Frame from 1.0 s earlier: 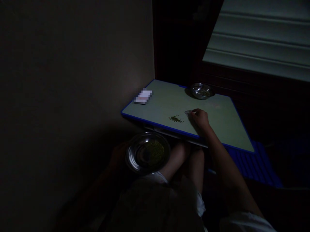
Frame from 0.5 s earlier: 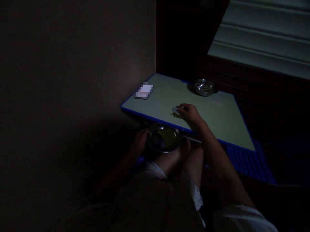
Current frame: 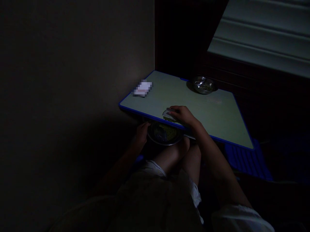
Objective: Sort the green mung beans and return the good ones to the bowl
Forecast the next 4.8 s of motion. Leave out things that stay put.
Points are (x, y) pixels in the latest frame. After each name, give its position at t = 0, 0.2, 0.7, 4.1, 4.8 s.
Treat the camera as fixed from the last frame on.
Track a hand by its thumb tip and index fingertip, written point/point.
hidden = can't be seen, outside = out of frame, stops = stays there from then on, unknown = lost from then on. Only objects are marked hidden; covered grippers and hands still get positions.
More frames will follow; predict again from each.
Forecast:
steel bowl of green mung beans: (165, 133) (165, 133) (167, 134) (166, 78) (166, 78)
small clear plastic scraper: (168, 115) (165, 116) (174, 112) (214, 95) (212, 96)
left hand: (151, 124)/(151, 124) (151, 123)/(151, 124) (152, 123)/(153, 124) (192, 83)/(190, 87) (189, 77)/(187, 80)
right hand: (169, 114)/(168, 110) (166, 116)/(165, 111) (177, 112)/(176, 108) (211, 93)/(212, 94) (212, 94)/(212, 94)

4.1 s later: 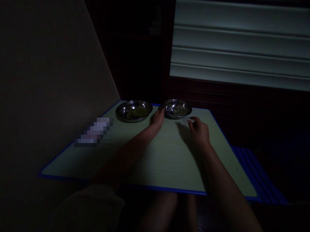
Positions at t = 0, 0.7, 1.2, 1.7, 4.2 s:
steel bowl of mixed green and white beans: (177, 109) (174, 111) (147, 135) (133, 143) (132, 139)
small clear plastic scraper: (190, 121) (189, 123) (186, 123) hidden (169, 129)
left hand: (164, 110)/(164, 113) (160, 104)/(159, 106) (131, 124)/(132, 124) (119, 132)/(123, 131) (118, 129)/(122, 126)
right hand: (187, 121)/(189, 119) (187, 121)/(188, 120) (185, 124)/(187, 118) (160, 139)/(161, 131) (170, 130)/(172, 127)

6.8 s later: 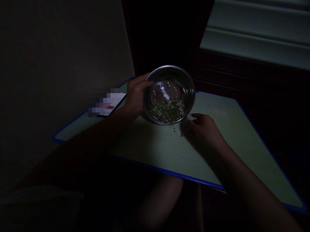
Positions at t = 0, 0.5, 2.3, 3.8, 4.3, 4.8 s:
steel bowl of mixed green and white beans: (169, 94) (169, 94) (169, 91) (162, 91) (180, 87) (194, 83)
small clear plastic scraper: (186, 124) (186, 124) (187, 123) (188, 119) (191, 112) (197, 114)
left hand: (152, 82)/(156, 76) (153, 82)/(157, 77) (151, 80)/(154, 77) (142, 80)/(142, 76) unknown
right hand: (189, 122)/(187, 117) (189, 122)/(186, 119) (189, 122)/(186, 119) (193, 118)/(191, 112) (196, 116)/(194, 106) (201, 119)/(197, 117)

